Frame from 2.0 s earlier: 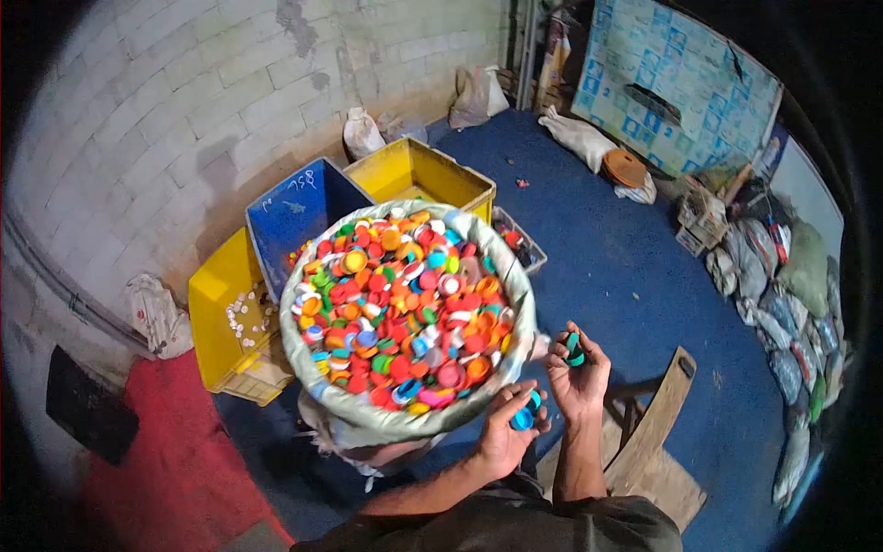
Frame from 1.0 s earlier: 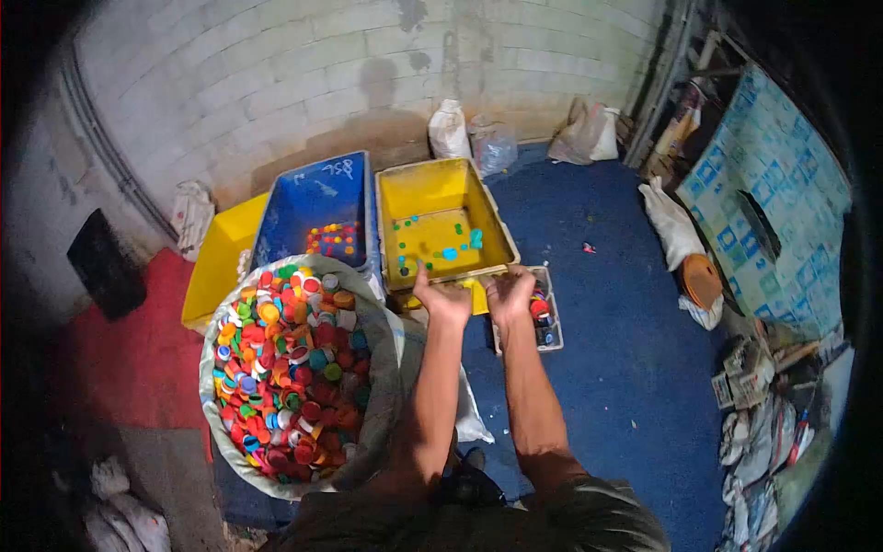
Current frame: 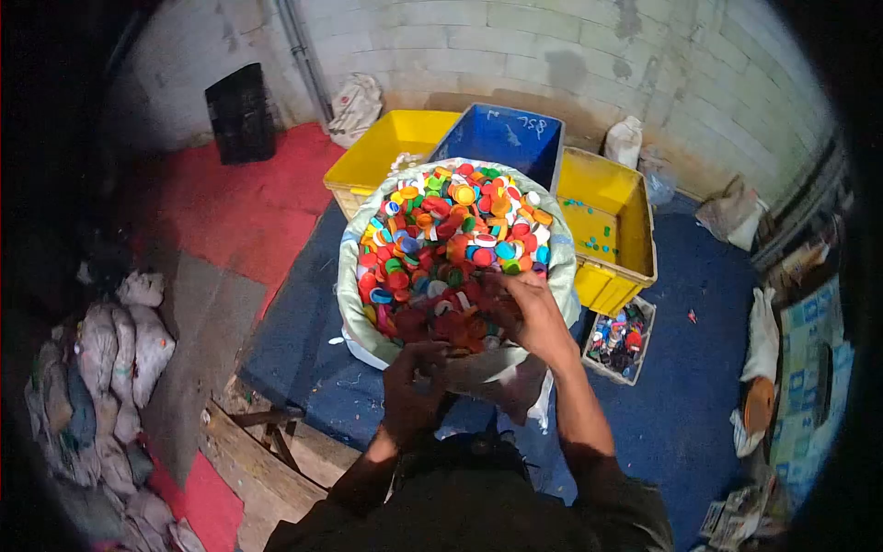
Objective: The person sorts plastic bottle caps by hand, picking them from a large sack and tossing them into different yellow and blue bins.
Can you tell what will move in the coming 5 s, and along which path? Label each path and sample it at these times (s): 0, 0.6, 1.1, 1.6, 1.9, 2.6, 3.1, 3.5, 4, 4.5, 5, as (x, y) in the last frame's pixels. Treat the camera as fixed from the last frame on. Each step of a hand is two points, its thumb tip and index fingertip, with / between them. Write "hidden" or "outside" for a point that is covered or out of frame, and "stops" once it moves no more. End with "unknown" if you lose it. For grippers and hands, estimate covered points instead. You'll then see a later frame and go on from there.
bunch of white bottle caps: hidden hidden hidden (426, 267) (427, 264) (389, 255) (382, 272) (382, 280) (381, 283) (375, 283) (369, 280)
bunch of off-white bottle caps: hidden hidden hidden hidden hidden hidden hidden (519, 333) (513, 328) (506, 323) (500, 318)
left hand: (450, 370)/(439, 349) (408, 315)/(410, 288) (429, 313)/(447, 283) (432, 272)/(439, 263) (449, 264)/(459, 268) (379, 233)/(410, 240) (378, 252)/(400, 248) (373, 258)/(402, 256) (370, 264)/(396, 260) (360, 267)/(388, 261) (352, 266)/(374, 257)
right hand: (501, 306)/(495, 275) (471, 301)/(477, 262) (479, 288)/(514, 251) (480, 288)/(510, 255) (467, 285)/(486, 260) (497, 351)/(509, 326) (489, 345)/(511, 323) (523, 341)/(536, 317) (488, 348)/(504, 335) (490, 346)/(504, 336) (492, 310)/(503, 310)

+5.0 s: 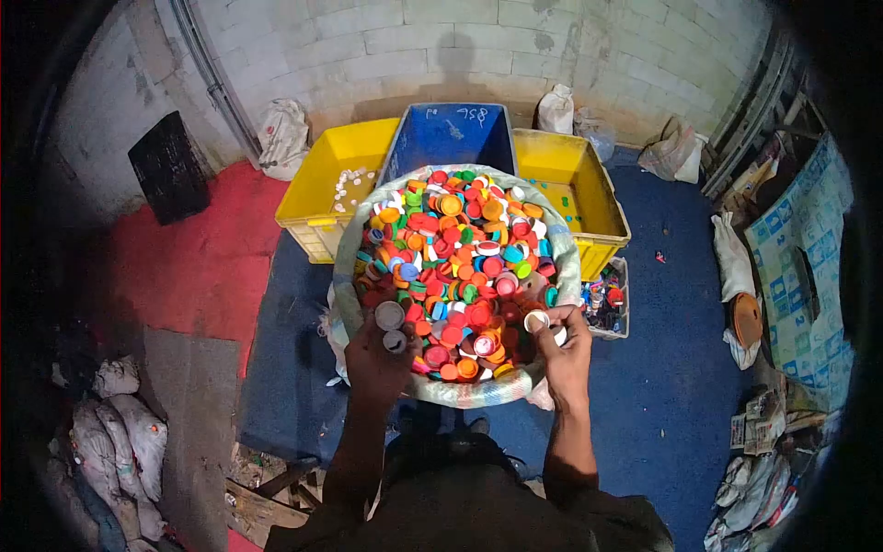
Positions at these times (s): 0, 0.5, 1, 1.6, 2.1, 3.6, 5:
bunch of white bottle caps: (390, 324) (277, 282) (294, 255) hidden hidden hidden hidden
bunch of off-white bottle caps: (542, 326) (300, 296) (302, 265) hidden hidden hidden hidden
left hand: (367, 315)/(389, 298) (263, 273)/(277, 261) (280, 242)/(296, 243) (289, 234)/(306, 236) (325, 258)/(326, 243) (364, 256)/(369, 231) (394, 332)/(395, 315)
right hand: (533, 321)/(542, 317) (298, 293)/(299, 277) (311, 263)/(310, 260) (309, 280)/(324, 270) (307, 331)/(318, 308) (401, 281)/(408, 254) (465, 315)/(477, 304)

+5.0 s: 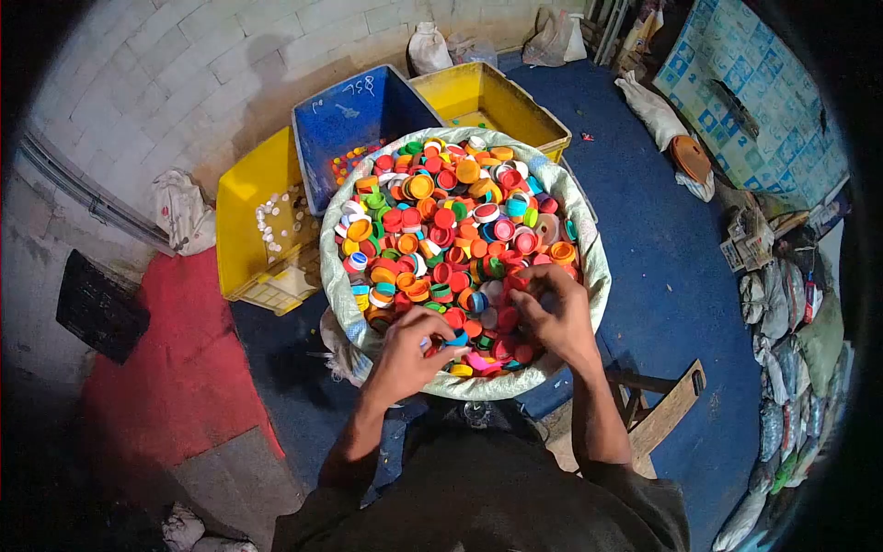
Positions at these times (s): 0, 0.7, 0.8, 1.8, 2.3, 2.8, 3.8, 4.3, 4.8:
bunch of blue and white bottle caps: hidden (388, 323) (389, 324) (605, 222) hidden hidden hidden hidden hidden
bunch of light blue bottle caps: hidden (470, 295) (477, 288) (616, 216) (558, 88) hidden hidden hidden hidden
left hand: (456, 353)/(447, 336) (371, 306)/(398, 286) (372, 307)/(399, 287) (588, 211)/(603, 207) (527, 142)/(536, 129) (630, 248)/(619, 241) (490, 351)/(469, 338) (515, 320)/(496, 302) (481, 324)/(471, 316)
right hand: (522, 296)/(526, 278) (474, 309)/(470, 265) (476, 302)/(477, 259) (622, 203)/(613, 205) (604, 128)/(588, 132) (604, 193)/(598, 189) (558, 303)/(552, 273) (572, 309)/(570, 277) (551, 328)/(552, 291)

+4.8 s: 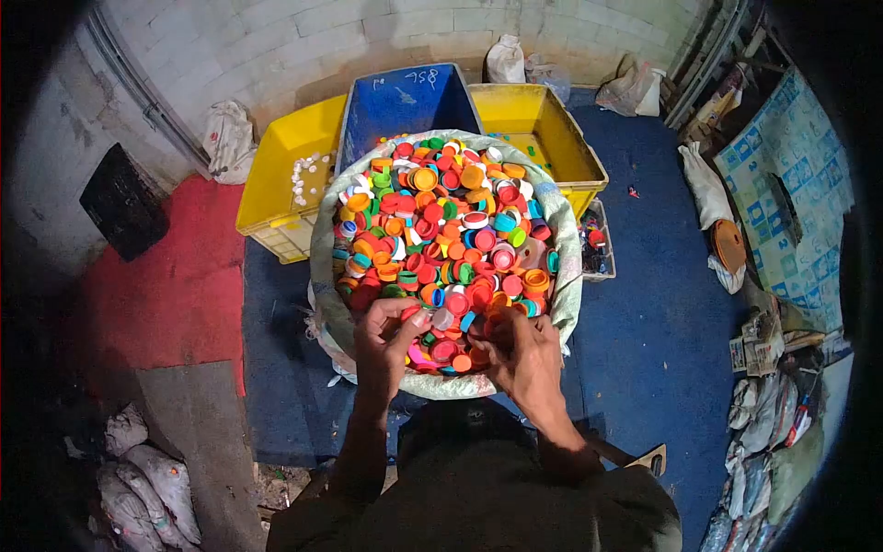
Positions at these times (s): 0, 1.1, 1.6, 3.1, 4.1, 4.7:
bunch of red bottle caps: (411, 316) (454, 298) (410, 308) (299, 259) (268, 276) hidden
bunch of red bottle caps: hidden hidden hidden (552, 325) (289, 299) hidden
left hand: (420, 315)/(415, 305) (464, 303)/(448, 279) (395, 279)/(420, 278) (276, 252)/(305, 247) (260, 258)/(273, 263) (249, 179)/(286, 192)
right hand: (493, 346)/(504, 310) (574, 289)/(567, 275) (504, 255)/(493, 222) (587, 315)/(549, 292) (298, 292)/(293, 286) (277, 250)/(288, 234)

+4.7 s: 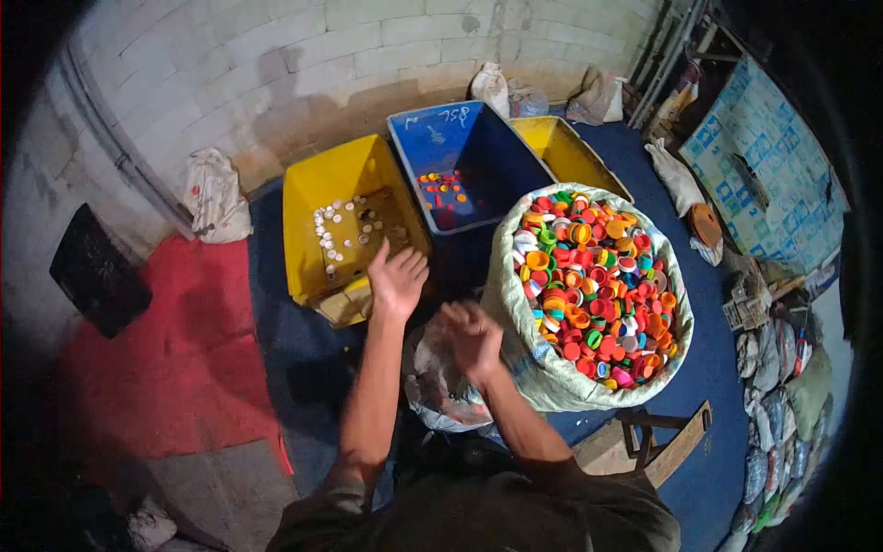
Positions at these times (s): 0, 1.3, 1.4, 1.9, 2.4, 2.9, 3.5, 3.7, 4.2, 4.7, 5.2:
orange-yellow bottle cap: hidden hidden (553, 257) (523, 323) (530, 326) (543, 307) (555, 286) (569, 299) (581, 308) (588, 316) (602, 315)
red bottle cap with white liner: hidden hidden hidden hidden hidden hidden hidden (576, 274) (587, 279) (590, 288) (599, 287)
bunch of orange and red bottle caps: hidden hidden hidden hidden hidden (660, 319) hidden hidden hidden hidden (647, 306)
left hand: (385, 240)/(412, 252) (555, 266)/(545, 248) (556, 267)/(547, 253) (508, 303)/(521, 298) (554, 311)/(545, 307) (577, 294)/(556, 280) (581, 279)/(565, 264) (570, 264)/(575, 264) (575, 275)/(585, 273) (581, 285)/(592, 277) (587, 285)/(603, 278)
right hand: (470, 324)/(459, 303) (652, 367)/(650, 337) (649, 360)/(647, 331) (606, 301)/(599, 267) (599, 292)/(596, 261) (671, 324)/(664, 304) (639, 321)/(644, 312) (630, 322)/(637, 304) (623, 322)/(632, 300) (620, 323)/(626, 295) (659, 307)/(649, 291)

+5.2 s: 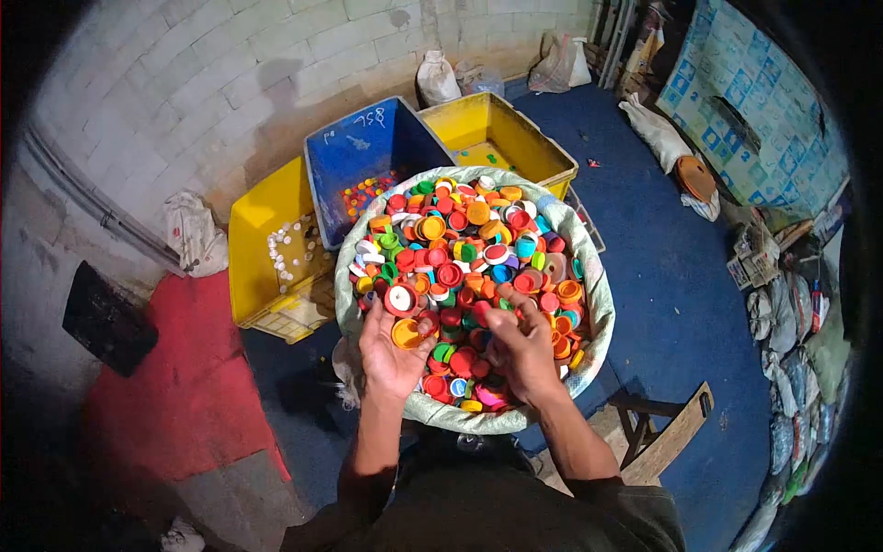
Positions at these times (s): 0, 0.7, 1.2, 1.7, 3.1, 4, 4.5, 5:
orange-yellow bottle cap: (407, 333) (275, 334) (281, 290) hidden hidden hidden hidden hidden
red bottle cap with white liner: (400, 299) (266, 312) (276, 273) hidden hidden hidden hidden hidden
bunch of orange and red bottle caps: (484, 315) (303, 336) (301, 304) hidden hidden hidden hidden hidden
small blue bottle cap: hidden hidden hidden hidden (485, 351) (521, 348) hidden hidden
green bottle cap: hidden hidden hidden hidden (443, 353) (443, 353) (447, 354) (419, 345)
left hand: (377, 300)/(407, 287) (247, 314)/(266, 301) (262, 265)/(277, 265) (277, 235)/(288, 225) (436, 334)/(422, 310) (436, 360)/(429, 337) (443, 360)/(437, 341) (418, 348)/(413, 334)
right hand: (492, 316)/(498, 292) (313, 321)/(289, 318) (307, 294)/(300, 288) (299, 309)/(325, 288) (516, 392)/(519, 362) (529, 343)/(525, 329) (542, 352)/(541, 338) (498, 336)/(498, 315)

